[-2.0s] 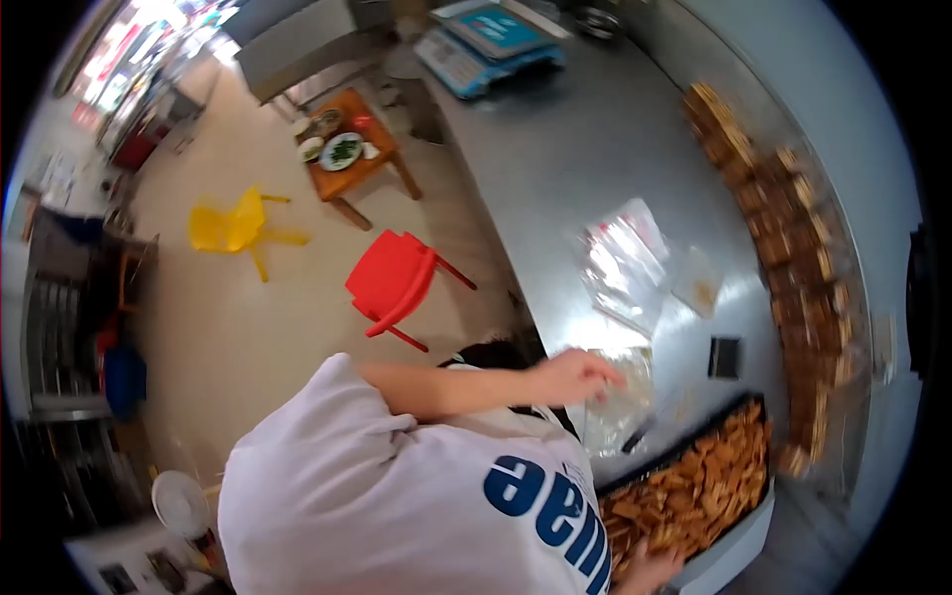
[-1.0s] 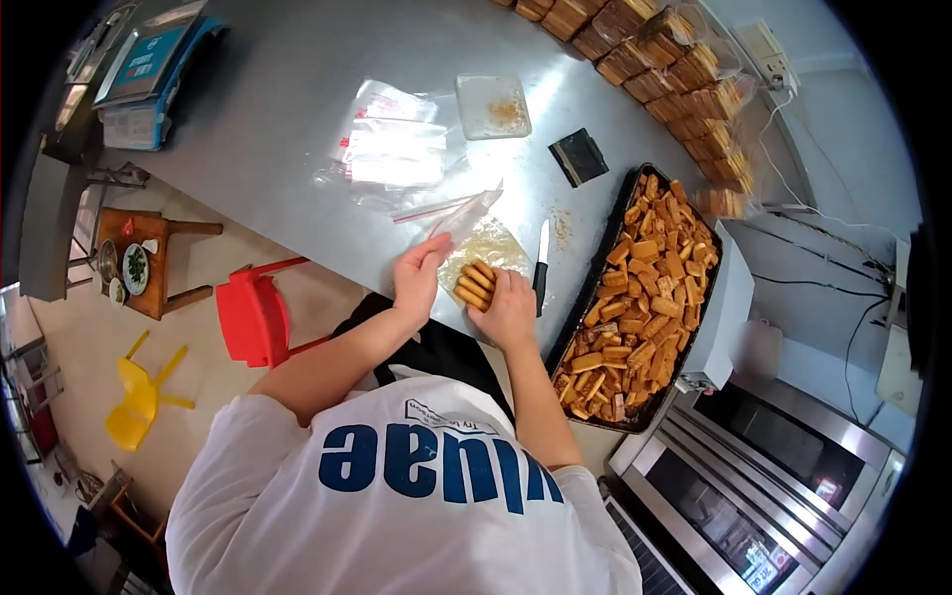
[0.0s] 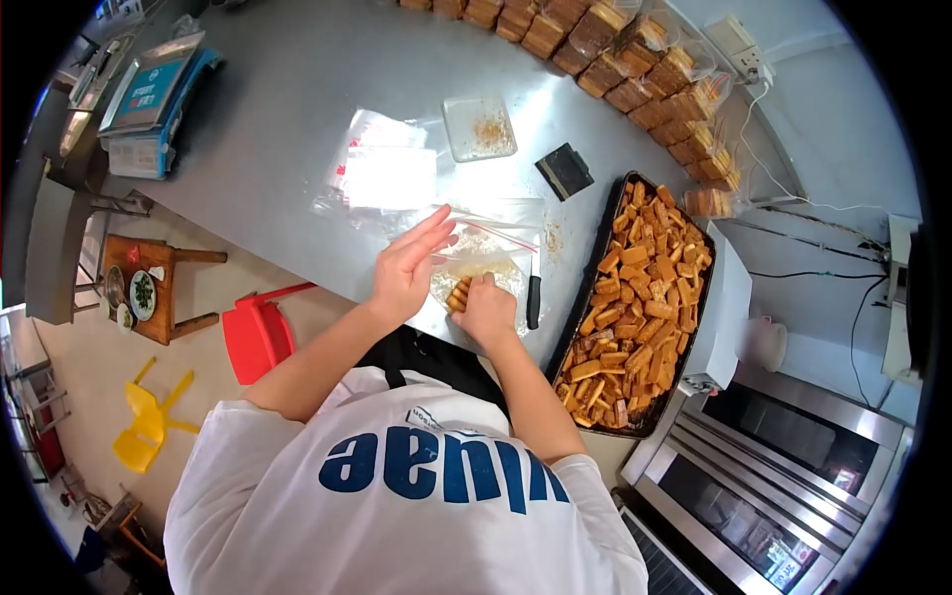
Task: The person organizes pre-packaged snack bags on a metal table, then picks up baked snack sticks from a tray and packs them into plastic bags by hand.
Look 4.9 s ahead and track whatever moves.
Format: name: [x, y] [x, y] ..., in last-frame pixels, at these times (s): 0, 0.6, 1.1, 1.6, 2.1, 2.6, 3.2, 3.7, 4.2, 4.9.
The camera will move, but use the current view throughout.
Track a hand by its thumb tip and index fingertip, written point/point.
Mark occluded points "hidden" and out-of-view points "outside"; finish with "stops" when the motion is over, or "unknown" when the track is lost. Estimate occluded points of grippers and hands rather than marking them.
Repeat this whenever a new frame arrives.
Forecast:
clear zip bag with red seal: [491, 238] [470, 264] [475, 292] [498, 309] [570, 290] [244, 277] [464, 211] [386, 185] [408, 212] [482, 190]
stack of baked snack sticks: [460, 295] [491, 287] [496, 290] [524, 343] [594, 475] [619, 357] [592, 347] [589, 358] [584, 397] [573, 363]
left hand: [424, 249]/[449, 227] [454, 309]/[474, 271] [489, 337]/[514, 310] [479, 353]/[503, 337] [423, 298]/[510, 209] [284, 221]/[346, 150] [394, 262]/[449, 235] [315, 191]/[330, 134] [327, 227]/[358, 196] [346, 210]/[381, 139]
right hand: [459, 314]/[480, 288] [469, 310]/[510, 274] [482, 300]/[499, 277] [489, 334]/[536, 308] [532, 489]/[649, 456] [597, 371]/[647, 345] [575, 359]/[611, 333] [595, 381]/[596, 329] [553, 436]/[604, 351] [560, 401]/[590, 324]

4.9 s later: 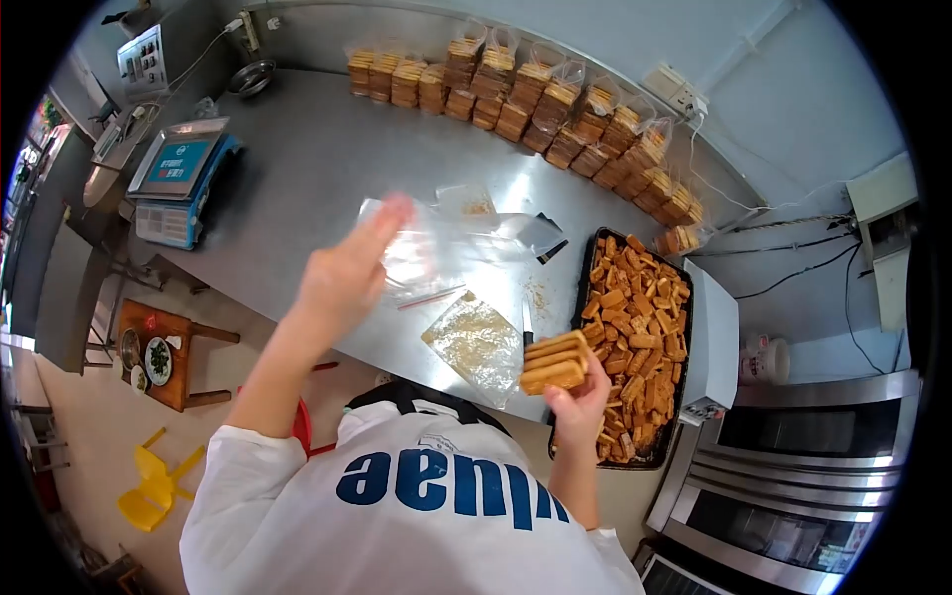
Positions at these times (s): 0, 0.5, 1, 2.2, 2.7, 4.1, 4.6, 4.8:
clear zip bag with red seal: [469, 242] [472, 310] [479, 340] [504, 358] [511, 427] [490, 357] [532, 363] [526, 365]
stack of baked snack sticks: [553, 363] [502, 315] [483, 341] [500, 326] [483, 387] [491, 370] [531, 375] [525, 377]
left hand: [375, 262]/[399, 211] [463, 343]/[480, 295] [501, 392]/[517, 365] [506, 429]/[540, 409] [476, 387]/[510, 359] [467, 392]/[476, 338] [502, 405]/[536, 383] [490, 392]/[520, 381]
right hand: [546, 390]/[564, 334] [486, 341]/[521, 305] [479, 335]/[478, 335] [490, 325]/[489, 324] [486, 407]/[490, 397] [653, 361]/[656, 368] [665, 359]/[668, 360] [684, 376]/[678, 368]

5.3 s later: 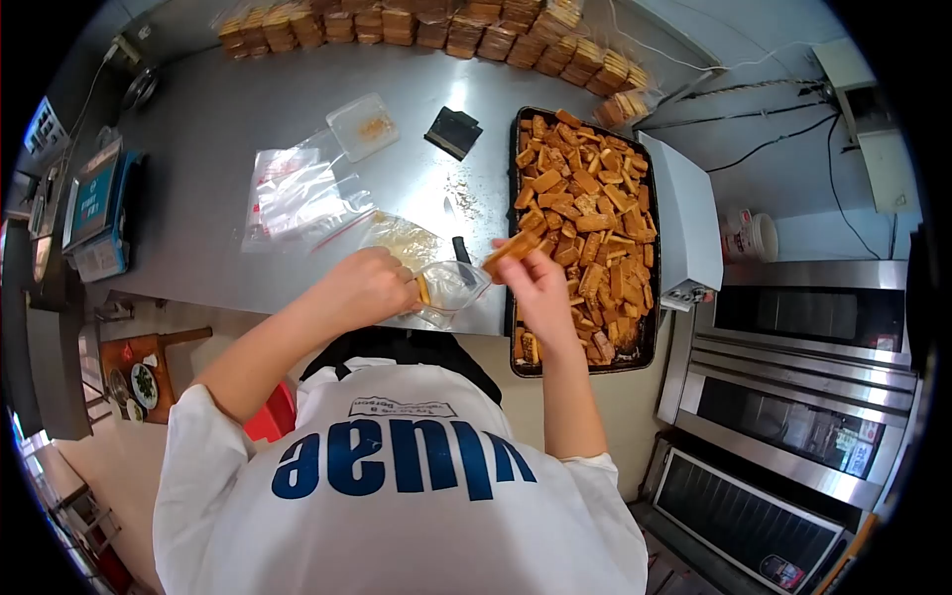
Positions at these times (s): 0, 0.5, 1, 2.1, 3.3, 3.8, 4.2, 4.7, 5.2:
clear zip bag with red seal: [446, 289] [401, 331] [408, 336] [396, 307] [402, 317] [391, 323] [394, 319] [424, 306] [430, 273]
stack of baked snack sticks: [421, 289] [384, 328] [393, 328] [372, 291] [383, 312] [370, 317] [369, 311] [413, 296] [440, 294]
baked snack stick: [512, 250] [388, 318] [405, 327] hidden hidden hidden hidden hidden hidden
baked snack stick: hidden hidden hidden [533, 125] [380, 299] [374, 308] [377, 306] hidden hidden
left hand: [408, 304]/[392, 297] [461, 406]/[446, 379] [452, 421]/[437, 398] [394, 307]/[356, 318] [461, 396]/[442, 368] [455, 402]/[433, 378] [459, 401]/[430, 382] [409, 322]/[382, 298] [424, 311]/[452, 282]
right hand: [499, 263]/[490, 255] [382, 336]/[386, 329] [403, 343]/[420, 345] [540, 128]/[539, 111] [374, 310]/[379, 309] [366, 315]/[385, 324] [369, 315]/[390, 320] [420, 316]/[424, 304] [564, 325]/[572, 324]

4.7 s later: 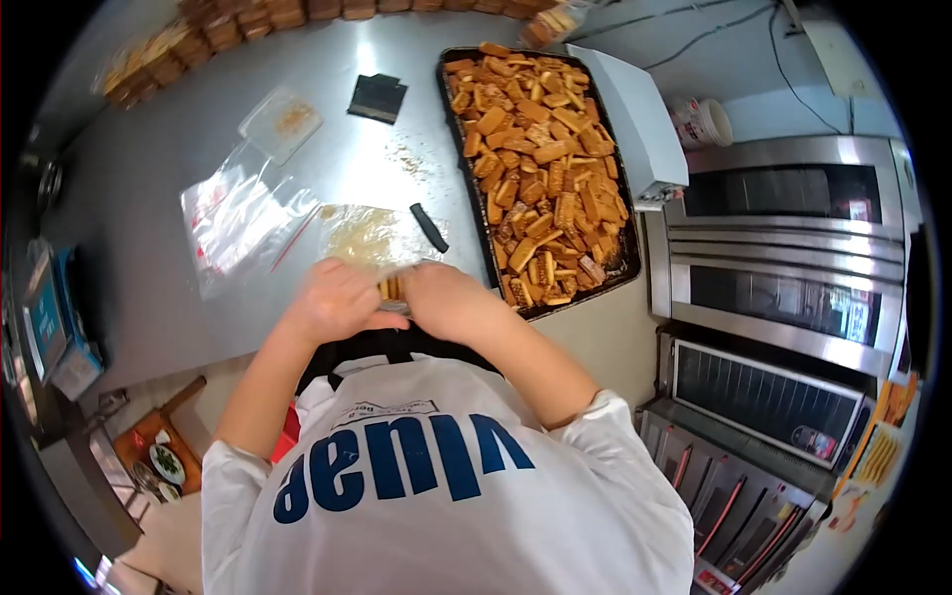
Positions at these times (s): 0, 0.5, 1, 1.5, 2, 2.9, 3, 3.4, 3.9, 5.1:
clear zip bag with red seal: [405, 290] [381, 257] [363, 257] stops
stack of baked snack sticks: [391, 287] [402, 276] [379, 263] stops
baked snack stick: hidden hidden hidden [602, 250] [601, 238] [579, 273] [579, 271] [582, 264] [570, 263] [544, 244]
left hand: [400, 321]/[364, 308] [410, 302]/[429, 263] [374, 286]/[366, 283] [395, 286]/[388, 276] [393, 286]/[389, 279] [395, 290]/[391, 283] [394, 290]/[390, 283] [395, 293]/[391, 285] [446, 293]/[460, 269] [546, 249]/[542, 228]
right hand: [407, 307]/[406, 292] [551, 264]/[558, 261] [598, 260]/[611, 258] [609, 258]/[603, 256] [600, 250]/[612, 239] [574, 281]/[587, 279] [573, 278]/[579, 279] [577, 272]/[570, 272] [566, 272]/[564, 266] [584, 274]/[606, 255]

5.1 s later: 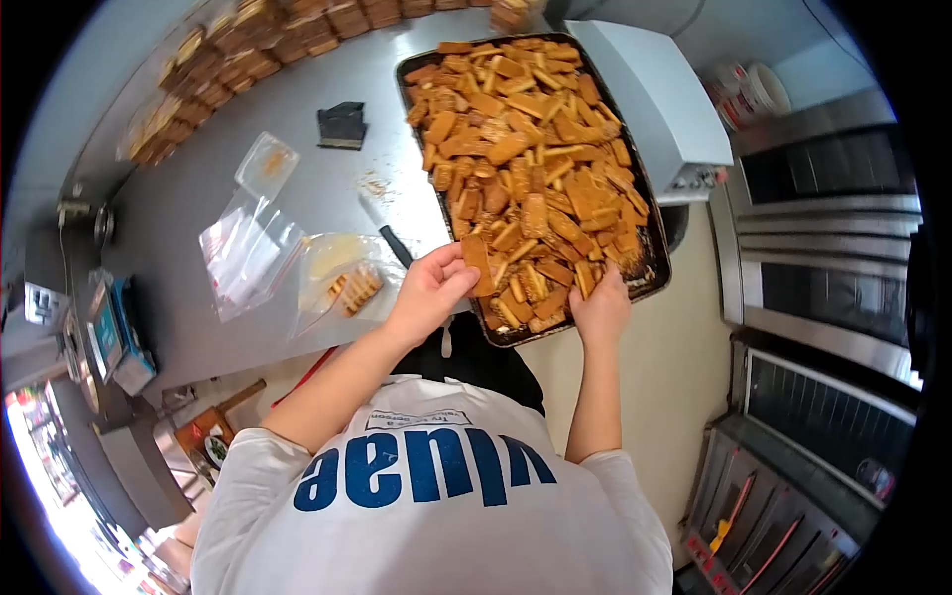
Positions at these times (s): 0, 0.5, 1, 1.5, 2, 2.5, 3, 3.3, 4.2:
baked snack stick: [476, 265] [411, 275] [403, 278] [395, 273] [396, 268] [406, 271] [404, 273] [411, 271] [436, 286]
small bunch of baked snack sticks: [586, 277] [585, 276] [581, 278] [583, 278] [586, 281] [596, 282] [597, 281] [595, 280] [558, 300]
left hand: [473, 271]/[477, 244] [402, 272]/[422, 255] [398, 273]/[414, 255] [387, 255]/[402, 251] [388, 257]/[401, 255] [394, 253]/[408, 243] [402, 249]/[403, 253] [393, 249]/[417, 252] [422, 263]/[443, 265]
right hand: [578, 289]/[605, 264] [579, 292]/[602, 276] [577, 283]/[592, 268] [583, 287]/[594, 277] [586, 291]/[595, 288] [599, 291]/[604, 293] [599, 286]/[614, 288] [591, 287]/[608, 282] [547, 306]/[567, 299]

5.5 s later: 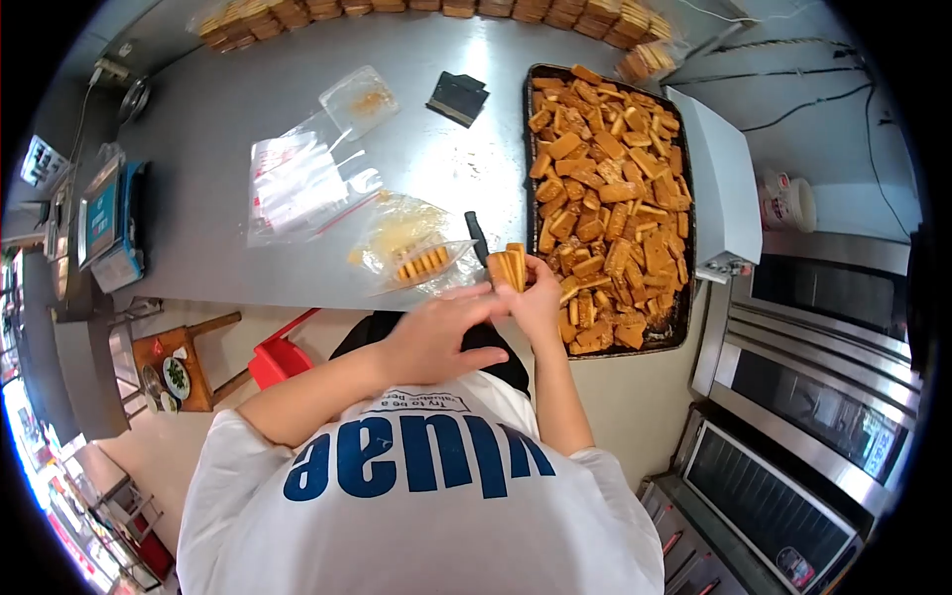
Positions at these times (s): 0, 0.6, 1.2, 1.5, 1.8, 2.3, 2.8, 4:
clear zip bag with red seal: [415, 254] [408, 277] [382, 262] [373, 260] [373, 263] [375, 255] [361, 240] [428, 317]
stack of baked snack sticks: [422, 263] [404, 276] [382, 261] [373, 261] [372, 263] [373, 257] hidden [384, 290]
baked snack stick: [498, 272] [454, 273] [426, 274] [414, 276] [411, 276] [358, 268] hidden hidden
small bunch of baked snack sticks: [513, 268] [467, 263] [428, 258] [411, 259] [408, 261] [358, 235] hidden hidden
left hand: [476, 325]/[490, 289] [368, 262]/[367, 261] [388, 326]/[375, 298] [359, 318]/[352, 311] [354, 328]/[348, 317] [349, 318]/[350, 312] [331, 308]/[330, 300] [380, 326]/[422, 271]
right hand: [495, 277]/[520, 260] [457, 280]/[477, 252] [439, 281]/[438, 246] [419, 279]/[415, 244] [414, 284]/[416, 250] [343, 278]/[358, 220] [350, 281]/[343, 265] [412, 323]/[395, 303]

